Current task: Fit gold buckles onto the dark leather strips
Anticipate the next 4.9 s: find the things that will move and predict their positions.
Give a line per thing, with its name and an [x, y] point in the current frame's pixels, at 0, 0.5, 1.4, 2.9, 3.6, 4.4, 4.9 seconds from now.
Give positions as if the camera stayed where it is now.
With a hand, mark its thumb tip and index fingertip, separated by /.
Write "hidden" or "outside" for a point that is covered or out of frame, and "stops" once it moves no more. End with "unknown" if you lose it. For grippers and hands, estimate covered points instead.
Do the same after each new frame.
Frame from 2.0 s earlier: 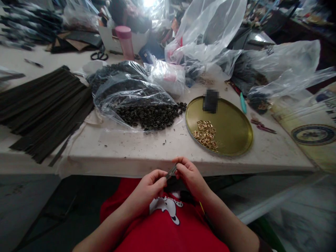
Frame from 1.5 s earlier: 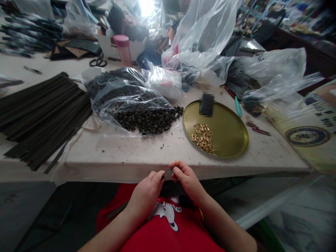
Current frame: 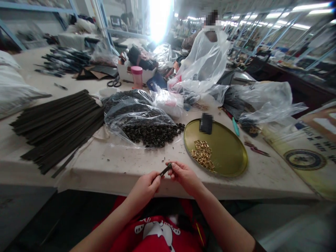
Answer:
dark leather strip: [163, 172] [164, 176] [163, 177] [162, 161] [172, 160] [162, 170] [158, 170]
gold buckle: hidden hidden hidden [194, 150] [179, 169] [167, 178] [163, 181]
left hand: [161, 177]/[163, 185] [162, 181]/[161, 191] [159, 184]/[164, 181] [163, 167]/[161, 175] [173, 170]/[171, 174] [168, 179]/[167, 182] [164, 180]/[164, 182]
right hand: [172, 164]/[167, 164] [173, 172]/[172, 171] [171, 173]/[167, 169] [197, 152]/[195, 150] [182, 167]/[180, 171] [168, 178]/[171, 182] [165, 182]/[166, 184]

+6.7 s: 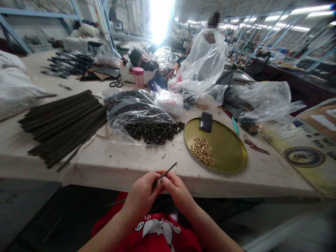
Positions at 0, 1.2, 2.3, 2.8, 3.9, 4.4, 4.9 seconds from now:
dark leather strip: [163, 175] [159, 173] [166, 175] [162, 187] [159, 190] [158, 185] [157, 187]
gold buckle: hidden [174, 170] [161, 183] [164, 187] [161, 189] [161, 184] [159, 185]
left hand: [161, 181]/[162, 183] [154, 178]/[153, 188] [164, 182]/[161, 188] [162, 186]/[158, 193] [160, 189]/[157, 196] [162, 187]/[161, 191] [161, 188]/[163, 192]
right hand: [161, 179]/[156, 175] [177, 167]/[173, 161] [164, 178]/[164, 180] [168, 189]/[162, 190] [163, 191]/[165, 189] [165, 186]/[167, 187] [165, 193]/[157, 187]

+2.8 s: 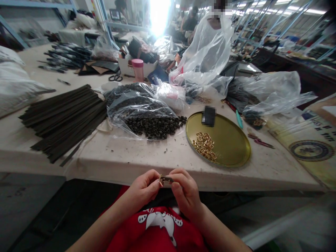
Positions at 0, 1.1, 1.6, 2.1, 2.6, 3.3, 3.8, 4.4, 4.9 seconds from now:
dark leather strip: [164, 181] [161, 183] [160, 179] [159, 181] [162, 183] [158, 163] [159, 157] [162, 156] [159, 157]
small dark leather loop: hidden hidden hidden hidden hidden hidden [168, 135] [171, 148] [169, 147]
left hand: [164, 180]/[160, 186] [162, 183]/[159, 190] [164, 181]/[163, 184] [163, 182]/[165, 185] [162, 182]/[161, 193] [161, 161]/[163, 166] [160, 156]/[158, 161] [163, 156]/[162, 161] [158, 158]/[160, 162]
right hand: [170, 183]/[164, 184] [165, 184]/[167, 183] [167, 180]/[169, 181] [167, 187]/[159, 180] [170, 177]/[169, 168] [163, 150]/[161, 150] [168, 138]/[168, 135] [172, 150]/[172, 148] [171, 149]/[170, 151]

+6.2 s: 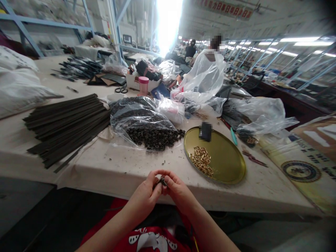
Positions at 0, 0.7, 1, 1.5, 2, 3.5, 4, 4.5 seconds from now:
dark leather strip: [161, 181] [162, 188] [164, 194] [165, 196] [165, 198] [162, 203] [167, 206] [164, 208]
gold buckle: hidden [172, 182] [175, 188] [175, 192] hidden [167, 199] [171, 204] [170, 200]
small dark leather loop: [163, 181] [164, 188] [166, 194] [167, 197] hidden [164, 202] [168, 205] [166, 207]
left hand: [162, 184]/[164, 173] [164, 191]/[166, 187] [168, 197]/[167, 196] [168, 198]/[166, 197] [169, 201]/[166, 202] [162, 207]/[161, 206] [171, 211]/[164, 210] [164, 209]/[160, 207]
right hand: [165, 177]/[159, 175] [169, 183]/[167, 183] [169, 187]/[168, 190] [168, 193]/[167, 196] [170, 199]/[163, 194] [168, 202]/[161, 190] [171, 196]/[166, 199] [172, 201]/[170, 201]

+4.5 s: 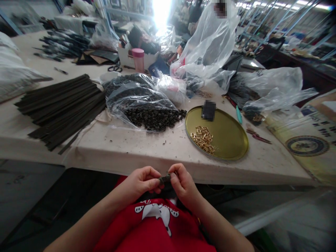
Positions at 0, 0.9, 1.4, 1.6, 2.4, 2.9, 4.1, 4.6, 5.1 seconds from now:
dark leather strip: [163, 181] [163, 184] [163, 184] [163, 182] [161, 180] [162, 186] [165, 163] [151, 144] [148, 142]
gold buckle: [169, 174] hidden hidden [167, 176] [166, 179] [169, 185] [171, 162] hidden hidden
small dark leather loop: [165, 180] [164, 183] hidden hidden hidden hidden [167, 163] hidden hidden
left hand: [163, 182]/[160, 180] [163, 182]/[163, 184] [162, 185]/[160, 191] [161, 182]/[160, 188] [161, 181]/[159, 187] [162, 188]/[161, 192] [162, 165]/[163, 170] [146, 136]/[147, 135] [81, 113]/[81, 114]
right hand: [171, 175]/[170, 175] [169, 178]/[164, 179] [168, 180]/[161, 176] [169, 178]/[162, 172] [169, 177]/[169, 177] [170, 185]/[173, 183] [172, 161]/[168, 157] [170, 149]/[170, 140] [169, 150]/[170, 142]

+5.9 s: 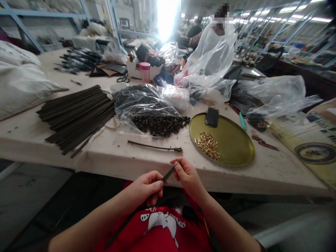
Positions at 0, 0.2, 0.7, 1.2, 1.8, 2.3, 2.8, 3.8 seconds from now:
dark leather strip: [166, 177] [164, 179] [162, 176] [164, 182] [166, 175] [158, 150] [164, 153] [165, 165]
small dark leather loop: hidden hidden hidden hidden hidden hidden [176, 141] [174, 159]
left hand: [167, 182]/[163, 185] [167, 181]/[163, 183] [165, 178]/[163, 177] [165, 184]/[166, 188] [161, 181]/[167, 174] [158, 152]/[155, 159] [166, 154]/[162, 160] [166, 164]/[167, 166]
right hand: [174, 163]/[170, 166] [170, 167]/[169, 166] [167, 171]/[164, 175] [166, 180]/[163, 184] [169, 169]/[168, 170] [176, 131]/[175, 131] [175, 141]/[178, 142] [176, 157]/[175, 155]

